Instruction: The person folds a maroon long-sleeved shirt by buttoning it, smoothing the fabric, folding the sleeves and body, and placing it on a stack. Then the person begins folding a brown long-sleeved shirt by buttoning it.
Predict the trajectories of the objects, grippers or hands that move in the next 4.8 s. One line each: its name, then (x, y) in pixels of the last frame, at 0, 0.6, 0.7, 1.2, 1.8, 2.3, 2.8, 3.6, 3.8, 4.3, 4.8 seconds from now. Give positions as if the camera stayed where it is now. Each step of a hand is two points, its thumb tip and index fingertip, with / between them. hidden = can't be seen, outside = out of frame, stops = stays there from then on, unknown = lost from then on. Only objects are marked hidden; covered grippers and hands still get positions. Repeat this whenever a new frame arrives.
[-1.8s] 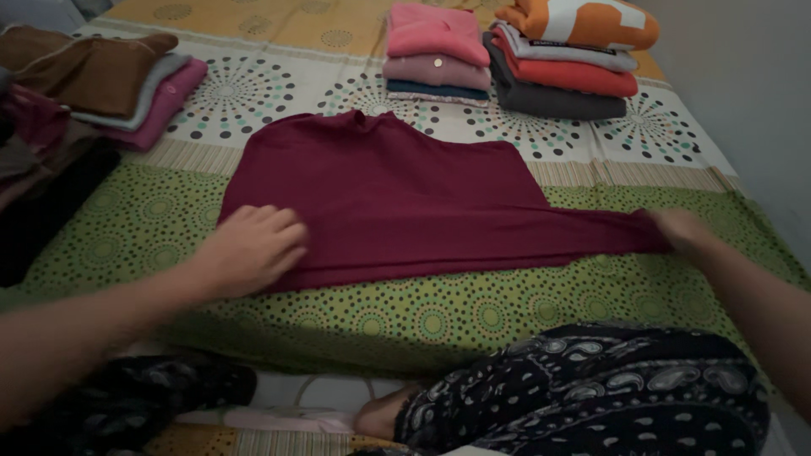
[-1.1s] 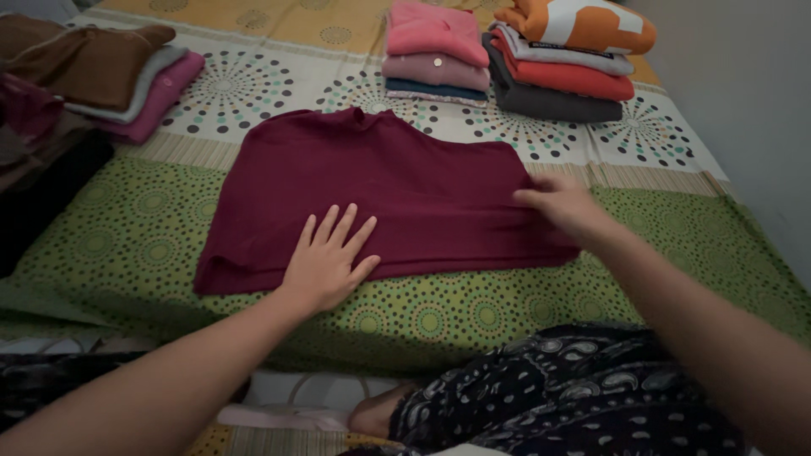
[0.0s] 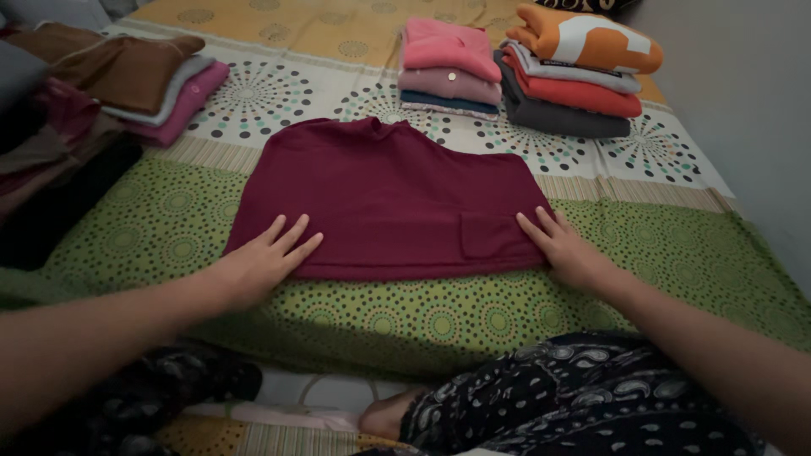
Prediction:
maroon long-sleeved shirt: (390, 205) (383, 237) (383, 237) (380, 236) (380, 234) (379, 257) (379, 265) (370, 263) (372, 257) (378, 257) (395, 261)
left hand: (268, 278)/(321, 236) (272, 243)/(273, 218) (263, 189)/(243, 181) (260, 141)/(245, 142) (249, 134)/(255, 136) (241, 209)/(241, 212) (231, 215)/(231, 213) (235, 228)/(242, 221) (224, 228)/(236, 222) (235, 223)/(243, 214) (251, 212)/(258, 204)
right hand: (549, 267)/(519, 217) (566, 274)/(533, 232) (533, 218)/(522, 192) (504, 168)/(510, 168) (506, 190)/(506, 178) (528, 235)/(524, 230) (390, 149)/(393, 140) (433, 315)/(401, 293) (405, 345)/(391, 326) (547, 300)/(549, 293) (599, 240)/(594, 239)

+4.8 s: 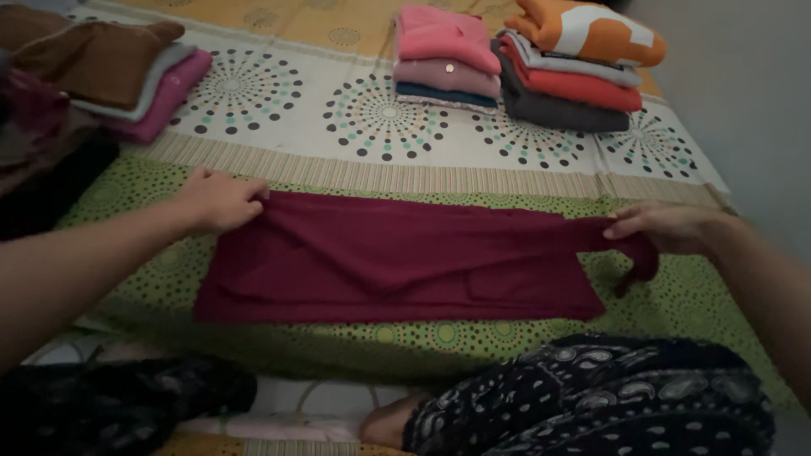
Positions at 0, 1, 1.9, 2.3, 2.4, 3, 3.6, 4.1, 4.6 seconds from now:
left hand: (254, 209)/(261, 200) (283, 186)/(280, 181) (258, 190)/(252, 188) (310, 186)/(307, 185) (367, 211)/(362, 200) (441, 258)/(442, 220) (440, 258)/(441, 221) (438, 259)/(438, 220) (499, 269)/(493, 225)
right hand: (608, 236)/(600, 234) (580, 208)/(578, 199) (547, 206)/(552, 206) (632, 235)/(646, 250) (633, 246)/(646, 257) (655, 199)/(652, 197) (514, 217)/(517, 201) (538, 226)/(564, 218) (557, 239)/(550, 239)

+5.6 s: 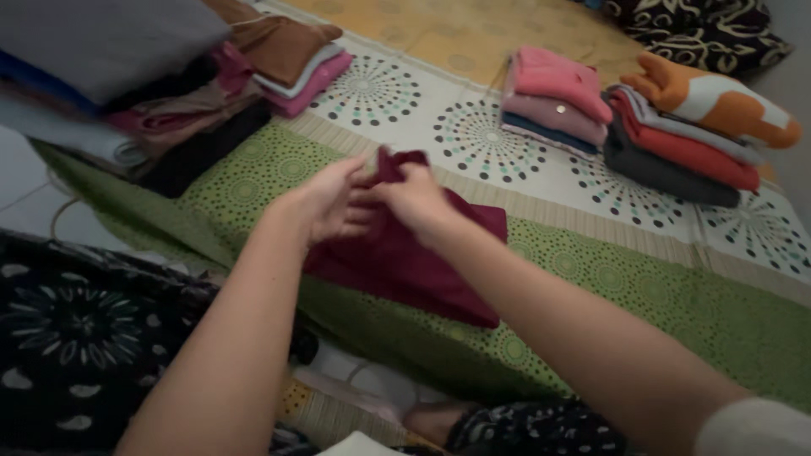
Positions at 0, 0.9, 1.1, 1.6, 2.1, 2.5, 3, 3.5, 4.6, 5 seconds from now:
maroon long-sleeved shirt: (408, 253) (406, 248) (407, 248) (404, 248) (404, 247) (408, 248) (447, 228) (526, 209) (525, 236) (517, 233)
left hand: (362, 162)/(384, 186) (376, 192)/(355, 191) (376, 195)/(356, 198) (360, 186)/(341, 191) (362, 184)/(352, 182) (355, 186)/(348, 187) (335, 177)/(331, 183) (401, 198)/(399, 205) (483, 203)/(473, 193) (492, 166)/(482, 157)
right hand: (373, 190)/(371, 177) (464, 220)/(475, 203) (479, 209)/(482, 207) (474, 206)/(487, 195) (442, 235)/(468, 209) (463, 234)/(468, 240) (498, 202)/(497, 188) (527, 256)/(512, 224) (583, 232)/(583, 244) (581, 199)/(579, 220)

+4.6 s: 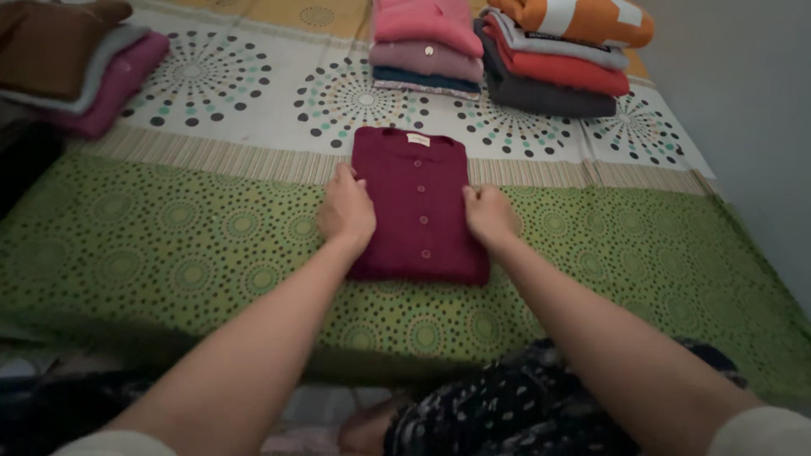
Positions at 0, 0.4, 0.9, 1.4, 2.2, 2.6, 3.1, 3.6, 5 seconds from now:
maroon long-sleeved shirt: (416, 206) (411, 202) (410, 201) (413, 203) (459, 55) outside (426, 4) (422, 11) (428, 5)
left hand: (359, 185)/(346, 175) (361, 137)/(349, 130) (350, 132)/(328, 135) (379, 205)/(376, 195) (418, 49)/(419, 13) outside (387, 4)/(385, 10) (383, 34)/(378, 37) (201, 34)/(195, 28)
right hand: (472, 186)/(478, 196) (465, 150)/(471, 171) (470, 146)/(474, 164) (455, 224)/(443, 206) (508, 86)/(498, 58) outside (473, 24)/(472, 28) (471, 43)/(469, 48) (405, 169)/(414, 142)

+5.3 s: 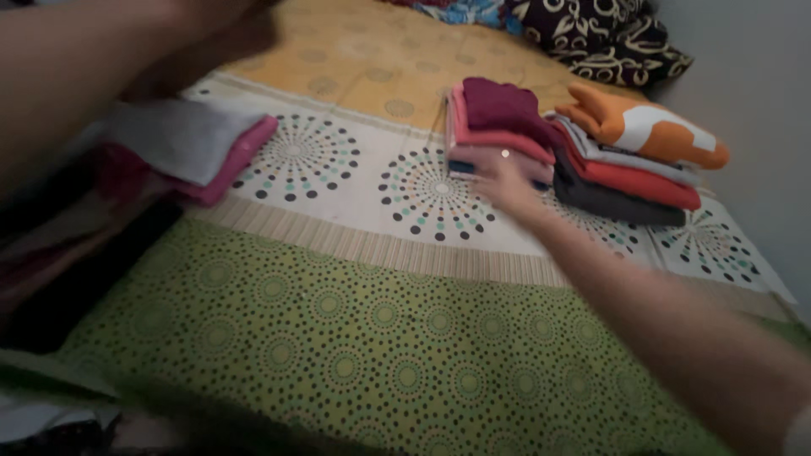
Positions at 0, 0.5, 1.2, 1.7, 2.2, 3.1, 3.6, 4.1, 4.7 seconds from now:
brown long-sleeved shirt: (209, 51) (528, 111) (560, 114) (530, 149) (593, 168) (427, 314) (440, 262) (454, 220) (462, 307)
left hand: (368, 55)/(370, 43) outside outside (376, 54)/outside (292, 16)/(281, 3) (358, 318)/(333, 295) (346, 276)/(329, 290) (349, 280)/(338, 293) (362, 388)/(329, 358)
right hand: (468, 184)/(476, 165) outside outside outside outside (563, 434)/(591, 450) (608, 345)/(584, 345) (667, 314)/(656, 314) outside/(654, 448)

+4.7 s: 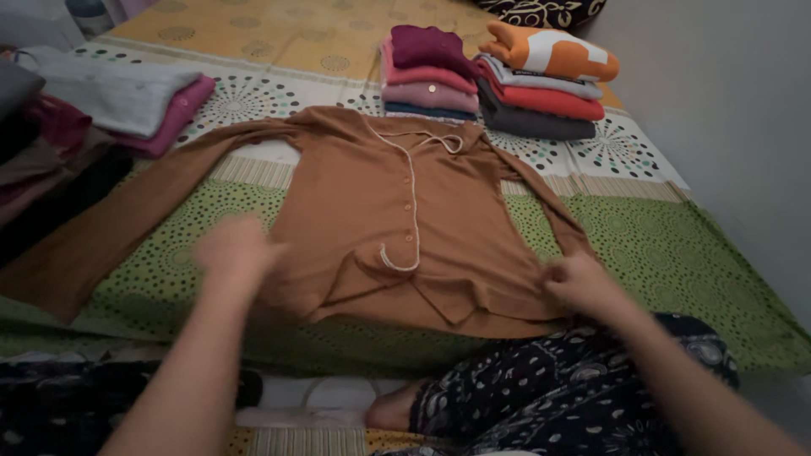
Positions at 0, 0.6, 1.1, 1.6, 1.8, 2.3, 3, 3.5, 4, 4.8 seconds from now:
left hand: (298, 255)/(269, 238) (406, 274)/(396, 262) (402, 269)/(399, 276) (403, 270)/(399, 268) (405, 271)/(399, 273) (397, 250)/(393, 258) (333, 255)/(317, 258) (410, 238)/(400, 232) (403, 236)/(392, 240) (398, 242)/(394, 248)
right hand: (537, 284)/(539, 276) (415, 284)/(422, 276) (408, 278)/(416, 277) (413, 278)/(417, 279) (414, 277)/(417, 279) (416, 275)/(421, 274) (536, 250)/(538, 259) (421, 238)/(422, 239) (407, 247)/(414, 246) (407, 245)/(410, 250)

